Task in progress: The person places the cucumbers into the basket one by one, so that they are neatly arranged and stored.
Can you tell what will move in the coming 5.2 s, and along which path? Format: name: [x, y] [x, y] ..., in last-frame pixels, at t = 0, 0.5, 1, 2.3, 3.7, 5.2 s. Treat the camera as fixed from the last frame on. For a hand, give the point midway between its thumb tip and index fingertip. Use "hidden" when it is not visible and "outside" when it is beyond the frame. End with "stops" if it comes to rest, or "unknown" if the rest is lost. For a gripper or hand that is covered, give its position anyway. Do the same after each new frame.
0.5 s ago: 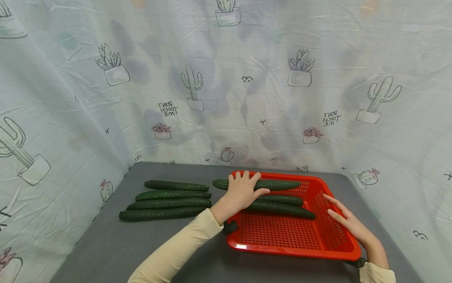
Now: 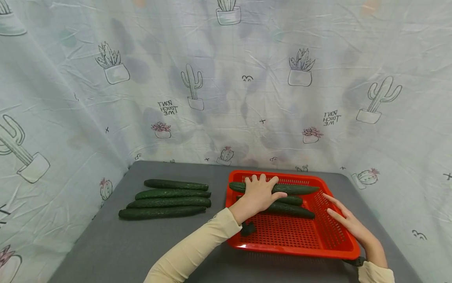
dark green cucumber: [274, 189] [283, 195] [281, 198] [278, 214] stops
left hand: [282, 188] [292, 194] [291, 198] [283, 214] [287, 200] [244, 198]

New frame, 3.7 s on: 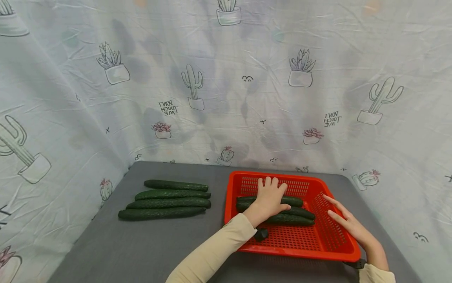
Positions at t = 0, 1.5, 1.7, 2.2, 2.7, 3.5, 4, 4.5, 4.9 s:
left hand: [288, 201] [244, 199] [232, 199] [204, 202] [185, 205] [171, 214] stops

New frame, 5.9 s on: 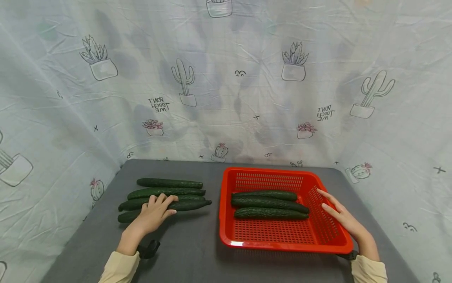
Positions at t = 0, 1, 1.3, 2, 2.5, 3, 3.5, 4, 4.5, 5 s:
long cucumber with pointed tip: [163, 208] [173, 192] [186, 191] [216, 192] [234, 192] [248, 194] [266, 196] [277, 201] [273, 203] [273, 212]
left hand: [174, 207] [184, 193] [196, 192] [228, 193] [245, 192] [260, 194] [275, 198] [289, 205] [288, 206] [287, 215]

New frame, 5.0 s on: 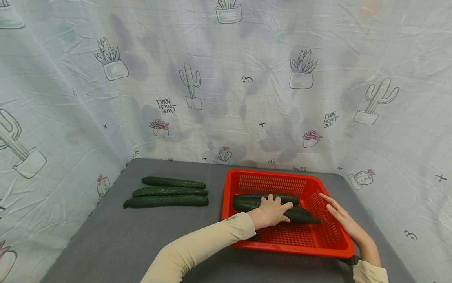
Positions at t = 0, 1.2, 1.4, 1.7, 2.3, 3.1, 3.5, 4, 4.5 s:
long cucumber with pointed tip: [276, 214] [274, 222] [275, 230] stops
left hand: [289, 218] [284, 220] [280, 218] [277, 214] [271, 202] [251, 191] [233, 187] [210, 194] [186, 199]

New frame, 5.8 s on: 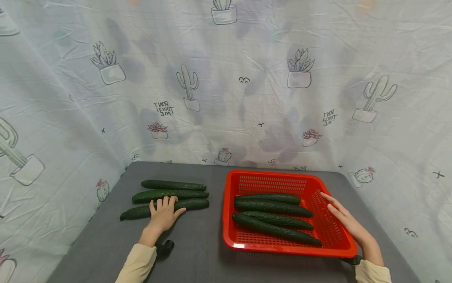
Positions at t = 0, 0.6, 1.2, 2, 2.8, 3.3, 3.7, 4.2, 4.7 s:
long cucumber with curled stem: [165, 208] [164, 209] [166, 204] [173, 200] [200, 201] [226, 206] [249, 210] [270, 219] [279, 223]
left hand: [178, 206] [179, 207] [183, 202] [190, 196] [220, 200] [245, 208] [268, 212] [290, 221] [300, 225]

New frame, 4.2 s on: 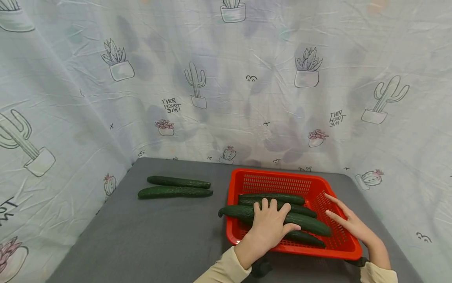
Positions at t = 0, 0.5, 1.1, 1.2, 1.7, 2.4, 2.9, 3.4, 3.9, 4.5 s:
long cucumber with curled stem: [275, 217] [283, 222] [291, 225] [291, 225] [292, 226] [286, 224] [284, 226] stops
left hand: [294, 220] [305, 225] [315, 229] [314, 229] [315, 233] [306, 230] [304, 232] [303, 233] [304, 228] [294, 228]

